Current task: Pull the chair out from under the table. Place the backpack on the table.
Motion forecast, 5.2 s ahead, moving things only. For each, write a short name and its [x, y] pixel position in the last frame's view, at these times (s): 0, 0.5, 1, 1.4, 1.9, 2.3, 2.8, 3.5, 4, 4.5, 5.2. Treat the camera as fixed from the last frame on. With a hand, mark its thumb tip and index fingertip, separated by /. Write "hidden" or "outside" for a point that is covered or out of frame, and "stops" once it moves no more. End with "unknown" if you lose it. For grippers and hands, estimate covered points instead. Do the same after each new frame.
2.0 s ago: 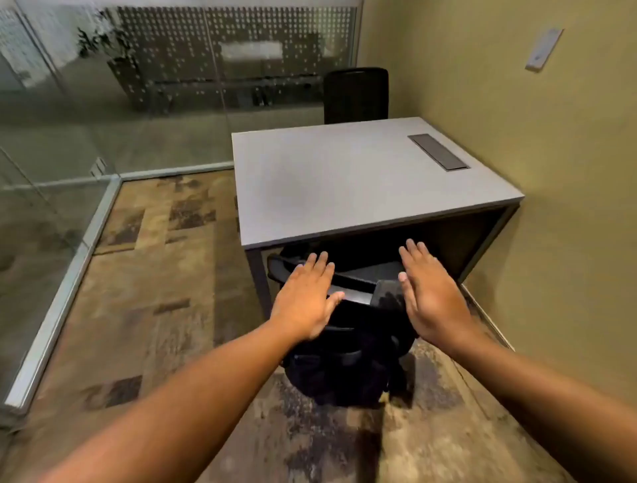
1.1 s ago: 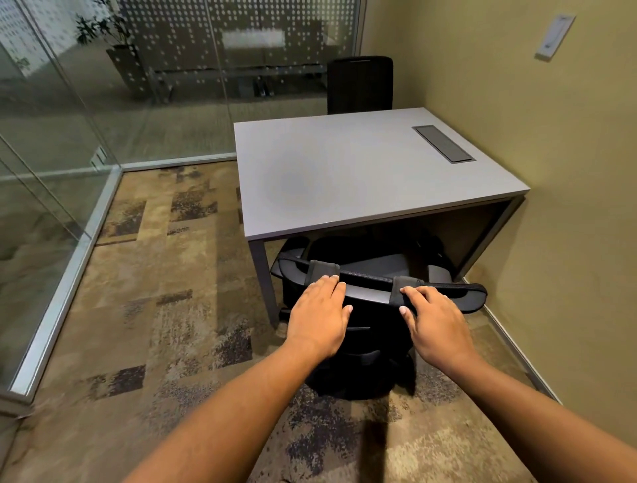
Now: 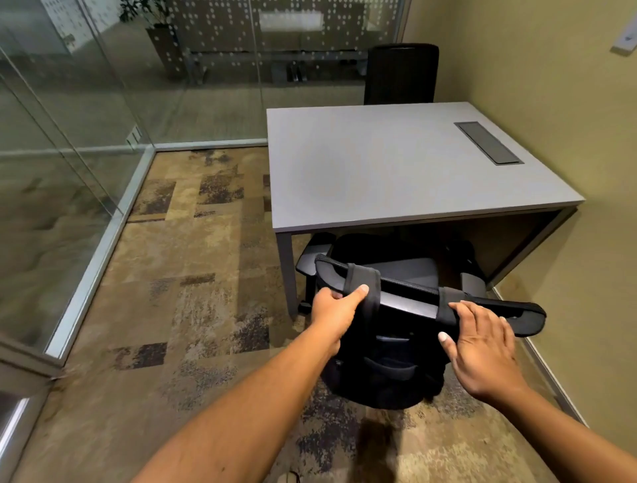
black office chair: [403, 297] [393, 293] [363, 293] [346, 295] stops
black backpack: [383, 361] [354, 360] [344, 397] [442, 463] outside outside outside outside outside outside outside
left hand: [363, 283]/[346, 301] [313, 285]/[295, 308] [339, 344]/[312, 375] [478, 382]/[419, 396] outside/[606, 388] outside/[605, 355] outside outside outside outside outside
right hand: [443, 331]/[453, 304] [452, 337]/[463, 305] [420, 354]/[434, 304] [469, 389]/[478, 338] [547, 429]/[537, 377] outside outside outside outside outside outside

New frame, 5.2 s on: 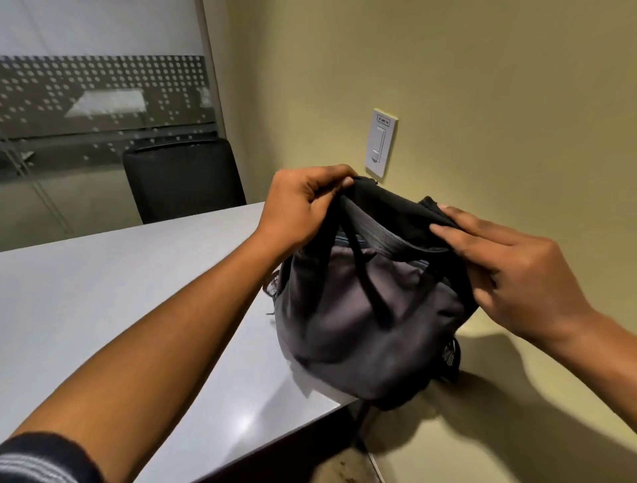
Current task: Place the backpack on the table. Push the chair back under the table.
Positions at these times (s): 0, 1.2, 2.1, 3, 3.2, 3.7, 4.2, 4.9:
black backpack: [368, 304] [379, 284] [356, 278] [371, 278] [371, 276] [366, 270] [362, 273] [283, 352]
left hand: [346, 180]/[355, 179] [370, 353]/[356, 330] [325, 357]/[325, 337] [331, 341]/[314, 324] [333, 339]/[315, 323] [330, 332]/[313, 316] [316, 361]/[300, 337] outside
right hand: [473, 256]/[436, 225] [402, 322]/[387, 299] [350, 315]/[345, 315] [367, 328]/[369, 299] [368, 323]/[369, 296] [359, 314]/[357, 283] [357, 338]/[355, 309] outside

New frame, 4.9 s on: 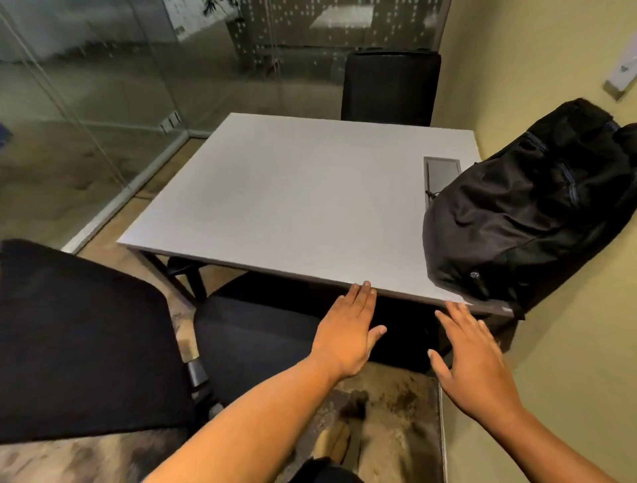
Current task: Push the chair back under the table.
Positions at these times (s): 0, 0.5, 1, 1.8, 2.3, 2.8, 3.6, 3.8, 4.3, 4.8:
black office chair: [194, 354] [194, 354] [194, 354] [194, 354] [194, 354] [193, 344] [226, 379] [231, 379] [243, 377] [257, 363]
left hand: [382, 322]/[371, 288] [265, 346]/[256, 304] [33, 360]/[37, 303] outside outside outside/[8, 273] outside outside outside/[8, 348] [2, 362]/[41, 343]
right hand: [431, 353]/[438, 314] [325, 369]/[333, 325] [163, 400]/[180, 352] outside/[25, 324] outside outside outside/[35, 395] outside/[47, 401] [21, 425]/[73, 399] [94, 407]/[133, 382]

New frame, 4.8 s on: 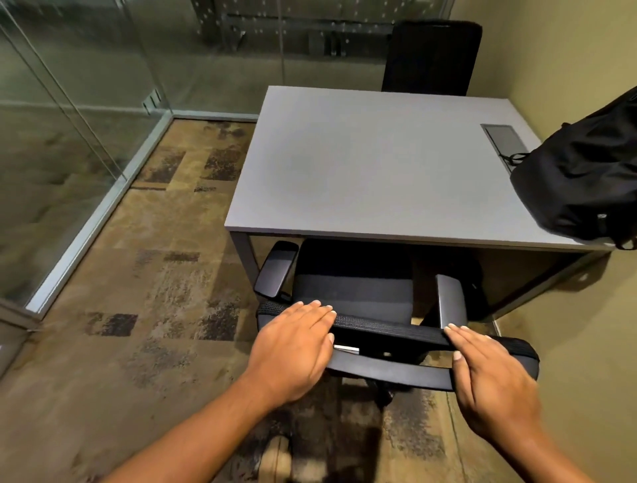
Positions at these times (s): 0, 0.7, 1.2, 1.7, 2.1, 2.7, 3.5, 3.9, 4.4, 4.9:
black office chair: [378, 329] [385, 315] [392, 301] [400, 279] [403, 260] [398, 248] [396, 238] [399, 235] [401, 232] [402, 225]
left hand: [330, 333]/[330, 314] [348, 305]/[348, 292] [348, 282]/[350, 271] [357, 252]/[356, 247] [364, 231]/[361, 226] [366, 213]/[360, 209] [358, 207]/[356, 204] [358, 207]/[356, 204] [358, 207]/[358, 197] [360, 172]/[354, 158]
right hand: [456, 353]/[446, 331] [471, 325]/[459, 307] [463, 296]/[451, 281] [461, 259]/[451, 249] [461, 233]/[450, 226] [457, 217]/[449, 211] [450, 212]/[441, 208] [449, 211]/[443, 208] [450, 212]/[442, 204] [450, 184]/[447, 168]

